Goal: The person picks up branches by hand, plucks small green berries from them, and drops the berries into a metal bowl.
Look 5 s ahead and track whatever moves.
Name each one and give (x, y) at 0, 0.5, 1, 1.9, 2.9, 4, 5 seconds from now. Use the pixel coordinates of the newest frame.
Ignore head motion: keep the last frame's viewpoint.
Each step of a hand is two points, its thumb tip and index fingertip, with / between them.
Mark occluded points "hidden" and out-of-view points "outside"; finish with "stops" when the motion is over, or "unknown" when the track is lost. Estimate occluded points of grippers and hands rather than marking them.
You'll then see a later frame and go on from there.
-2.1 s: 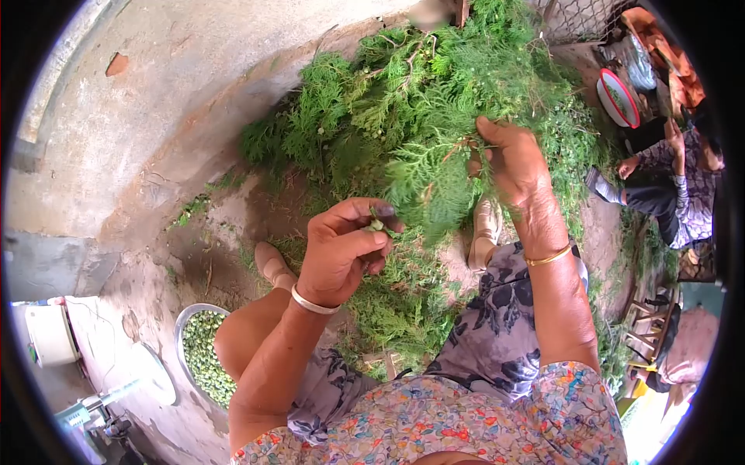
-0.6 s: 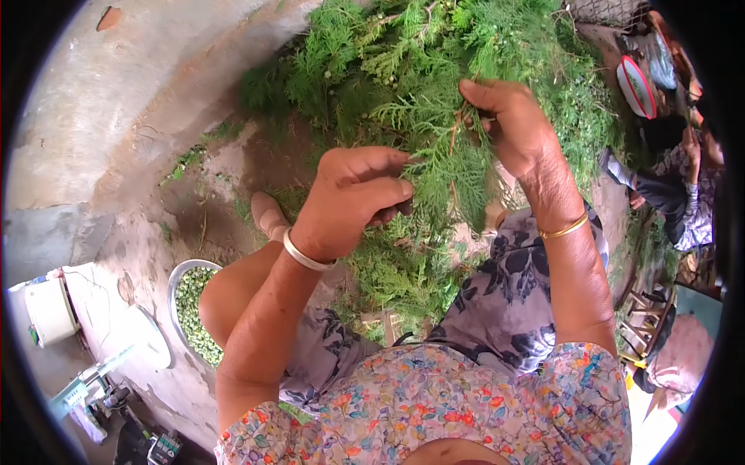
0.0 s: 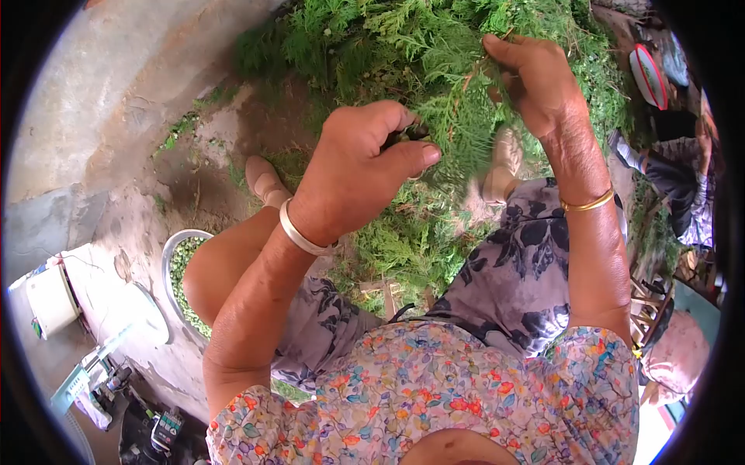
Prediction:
small cypress sprig: (460, 116) (473, 115) (462, 105) (526, 121) (535, 129) (481, 247) (457, 210)
handful of green berries: (410, 133) (311, 156) hidden hidden hidden hidden hidden
left hand: (419, 151)/(405, 149) (316, 132)/(334, 125) (122, 244)/(125, 243) (371, 189)/(365, 152) (385, 182)/(384, 175) (356, 188)/(355, 169) (160, 276)/(146, 266)
right hand: (488, 35)/(500, 65) (523, 51)/(517, 56) (513, 52)/(513, 66) (561, 94)/(554, 95) (566, 109)/(564, 106) (461, 192)/(461, 182) (475, 186)/(493, 180)

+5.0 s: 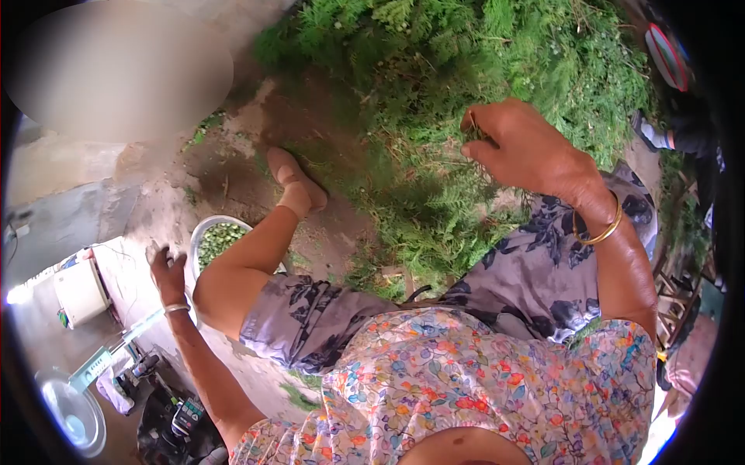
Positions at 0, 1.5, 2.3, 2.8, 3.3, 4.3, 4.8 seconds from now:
small cypress sprig: (456, 174) (488, 116) hidden hidden hidden hidden hidden
bunch of loose cypress sprigs: (425, 227) (437, 233) (434, 179) (517, 248) (597, 431) hidden hidden
left hand: (183, 255)/(171, 247) (432, 247)/(431, 232) (420, 201)/(431, 197) (478, 297)/(513, 254) (446, 182)/(454, 196) (434, 148)/(423, 139) (449, 113)/(437, 93)
right hand: (472, 149)/(492, 144) (514, 109)/(515, 108) (410, 248)/(457, 195) (548, 283)/(569, 248) (595, 435)/(596, 442) (554, 73)/(559, 67) (481, 179)/(480, 159)

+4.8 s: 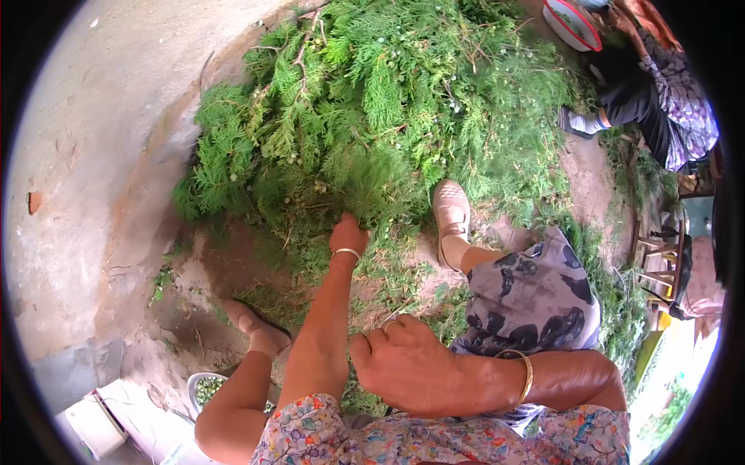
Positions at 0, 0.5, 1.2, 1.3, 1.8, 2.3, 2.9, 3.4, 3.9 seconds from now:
large leafy cypress branch: (361, 186) (294, 212) (173, 280) (199, 251) (251, 231) (218, 276) (361, 243) (530, 203) (664, 345)
left hand: (367, 232)/(349, 214) (294, 258)/(290, 261) (223, 355)/(223, 336) (258, 344)/(258, 335) (327, 353)/(311, 357) (187, 332)/(196, 318) (233, 321)/(315, 331) (229, 327)/(275, 325) (247, 313)/(256, 311)
right hand: (389, 368)/(383, 353) (368, 356)/(368, 341) (256, 324)/(280, 296) (237, 336)/(268, 303) (263, 316)/(269, 284) (266, 350)/(294, 327) (359, 174)/(351, 206) (590, 151)/(584, 157) (665, 355)/(667, 351)

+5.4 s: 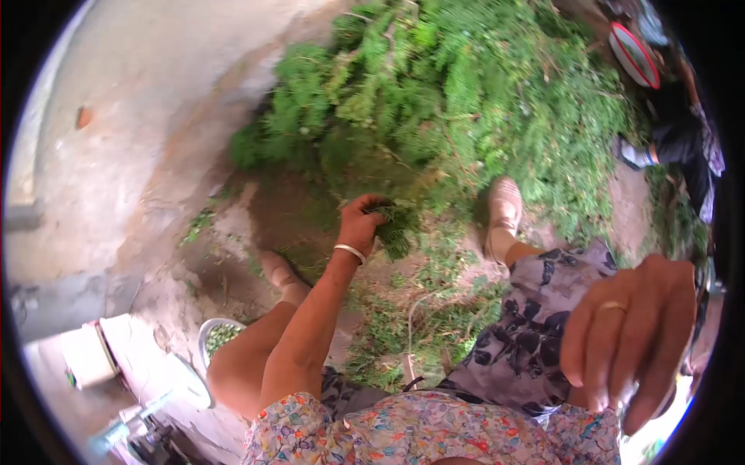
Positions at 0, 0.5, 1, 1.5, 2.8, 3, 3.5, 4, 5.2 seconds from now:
bushy cypress sprig: (393, 221) (269, 264) (230, 256) (253, 247) (292, 263) (281, 265) (309, 272) (296, 277) (301, 266)
handful of green berries: hidden hidden hidden hidden hidden (351, 180) (363, 172) (376, 163) hidden
left hand: (384, 218)/(387, 199) (240, 259)/(233, 204) (210, 236)/(201, 203) (234, 231)/(241, 202) (270, 256)/(258, 242) (252, 252)/(237, 238) (290, 267)/(286, 260) (262, 269)/(252, 257) (277, 233)/(293, 215)

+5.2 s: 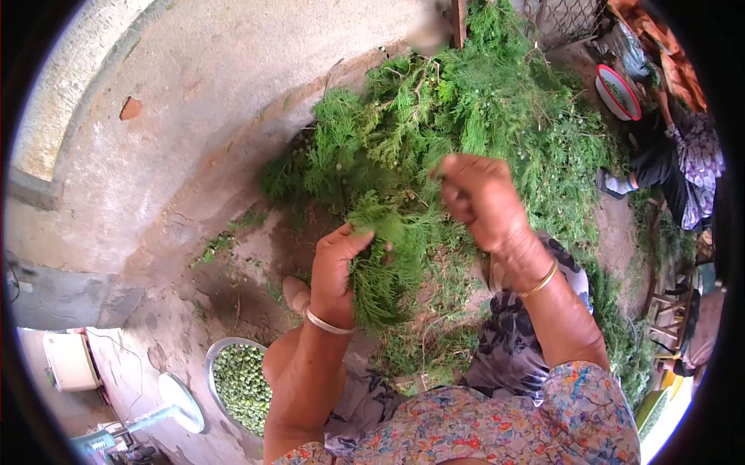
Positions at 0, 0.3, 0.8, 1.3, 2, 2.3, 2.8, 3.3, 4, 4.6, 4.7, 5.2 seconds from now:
bushy cypress sprig: (384, 256) (372, 247) (379, 254) (386, 254) (381, 247) (383, 241) (377, 250) (366, 253) (391, 245) (387, 252) (387, 253) (371, 241)
handful of green berries: hidden hidden hidden hidden (402, 243) hidden hidden hidden (437, 227) (426, 229) (425, 234) (445, 227)
left hand: (370, 229)/(379, 218) (348, 221)/(370, 224) (367, 224)/(390, 225) (377, 227)/(397, 233) (358, 217)/(382, 212) (358, 211)/(383, 206) (346, 214)/(380, 220) (340, 212)/(377, 228) (382, 217)/(385, 220) (384, 222)/(388, 222) (391, 222)/(392, 221) (346, 220)/(383, 214)
right hand: (440, 172)/(441, 191) (433, 191)/(427, 194) (399, 206)/(402, 219) (414, 189)/(411, 203) (392, 253)/(396, 245) (399, 254)/(408, 247) (410, 220)/(407, 220) (417, 211)/(415, 225) (409, 233)/(408, 230) (397, 248)/(404, 240) (396, 254)/(403, 240) (429, 197)/(422, 215)

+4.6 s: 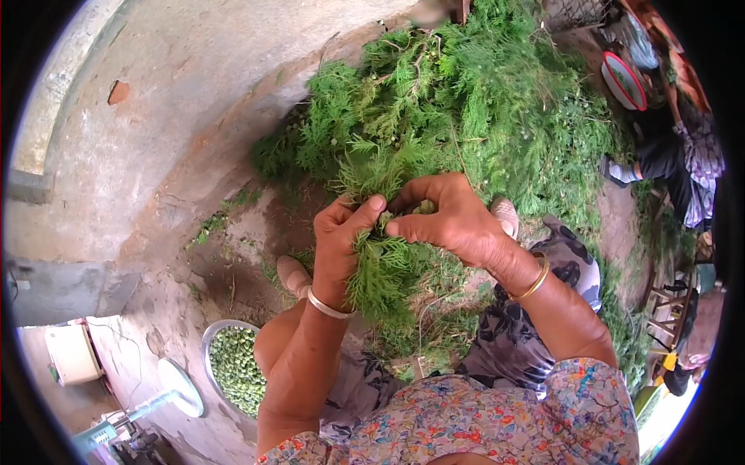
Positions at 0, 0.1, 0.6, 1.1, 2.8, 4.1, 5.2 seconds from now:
bushy cypress sprig: (382, 232) (382, 234) (364, 220) (385, 222) (673, 315) hidden hidden
handful of green berries: (425, 208) (423, 213) (446, 206) hidden hidden (458, 274) (219, 370)
left hand: (378, 199)/(383, 199) (386, 199)/(387, 198) (337, 197)/(378, 190) (368, 189)/(374, 203) (674, 334)/(668, 282) (438, 240)/(460, 228) (204, 363)/(212, 360)
right hand: (392, 228)/(400, 219) (391, 235)/(400, 219) (428, 171)/(421, 192) (391, 233)/(406, 231) (482, 157)/(480, 169) (537, 206)/(473, 226) (494, 169)/(484, 174)

